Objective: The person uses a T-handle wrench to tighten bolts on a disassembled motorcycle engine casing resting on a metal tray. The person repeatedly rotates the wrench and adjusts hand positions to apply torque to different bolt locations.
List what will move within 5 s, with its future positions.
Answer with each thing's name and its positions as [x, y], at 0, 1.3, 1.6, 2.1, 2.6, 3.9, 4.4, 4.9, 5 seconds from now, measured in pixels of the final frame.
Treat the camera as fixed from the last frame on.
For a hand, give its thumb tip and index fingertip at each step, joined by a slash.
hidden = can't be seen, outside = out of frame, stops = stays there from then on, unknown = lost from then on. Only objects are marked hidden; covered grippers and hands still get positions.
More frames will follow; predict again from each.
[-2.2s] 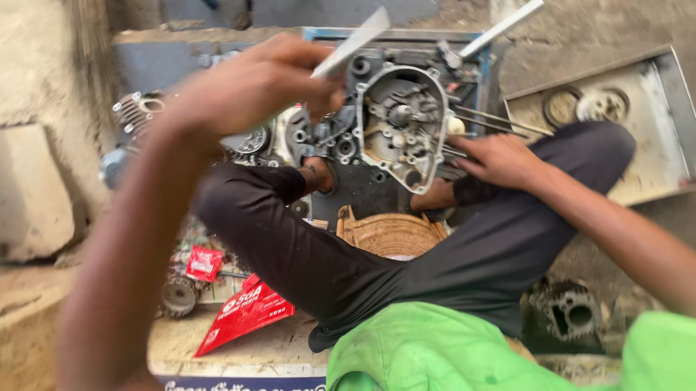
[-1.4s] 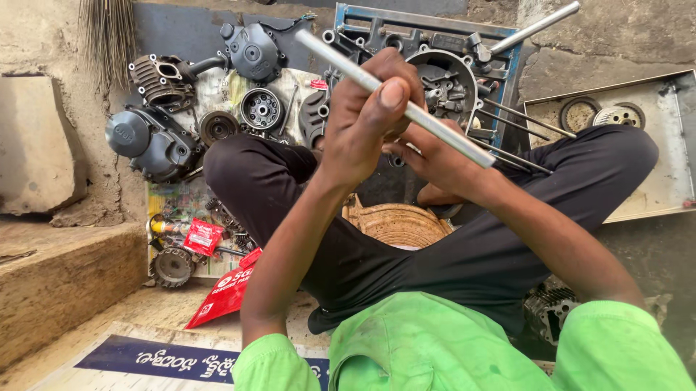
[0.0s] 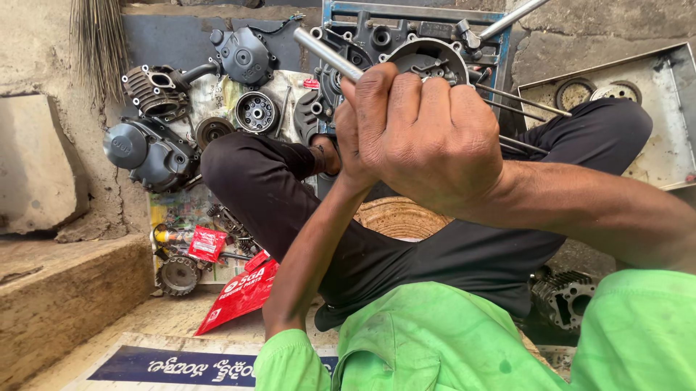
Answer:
steel T-handle wrench: [381, 89] [343, 173] [360, 112] [404, 109] [387, 115] [425, 82] [430, 90] [404, 115] [415, 128]
left hand: [388, 109]/[396, 80] [366, 159]/[366, 144] [385, 134]/[386, 137] [424, 133]/[431, 126] [408, 135]/[417, 142] [429, 128]/[436, 133] [359, 18]/[397, 84] [398, 144]/[364, 112] [420, 144]/[424, 134]
right hand: [368, 87]/[408, 73] [322, 178]/[320, 170] [364, 16]/[343, 17] [417, 148]/[441, 93] [428, 145]/[427, 101] [432, 116]/[452, 40] [447, 78]/[453, 74] [358, 95]/[368, 125] [378, 142]/[383, 151]

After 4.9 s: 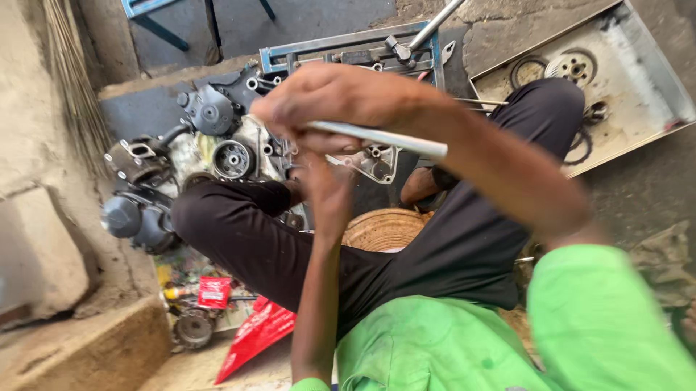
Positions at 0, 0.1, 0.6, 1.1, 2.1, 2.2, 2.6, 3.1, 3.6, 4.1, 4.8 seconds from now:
steel T-handle wrench: [348, 130] [363, 140] [416, 75] [388, 120] [351, 90] [382, 93] [426, 133] [335, 64] [301, 7] [257, 30] outside
left hand: [356, 158]/[316, 135] [382, 152]/[384, 142] [409, 123]/[413, 111] [363, 111]/[382, 62] [344, 130]/[344, 118] [362, 132]/[367, 111] [396, 155]/[414, 125] [338, 93]/[350, 72] [319, 78]/[323, 59] [308, 77]/[306, 69] [383, 21]/[389, 3]
right hand: [284, 126]/[308, 150] [307, 167]/[324, 173] [362, 63]/[360, 80] [369, 67]/[354, 22] [352, 130]/[332, 117] [339, 150]/[321, 159] [373, 137]/[359, 135] [350, 99]/[339, 33] [276, 20]/outside [222, 64]/[231, 58] outside

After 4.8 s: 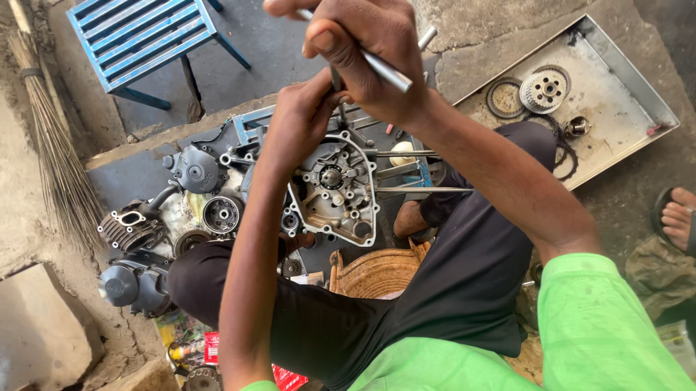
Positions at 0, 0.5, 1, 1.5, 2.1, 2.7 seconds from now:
steel T-handle wrench: [346, 49] [321, 57] [327, 71] [274, 96] [377, 73] [336, 87]
left hand: [343, 94]/[346, 79] [300, 67]/[297, 57] unknown
right hand: [323, 47]/[318, 52] outside/[325, 59] [296, 19]/[310, 68] [230, 119]/[235, 105] [299, 83]/[314, 107] [331, 78]/[329, 39]

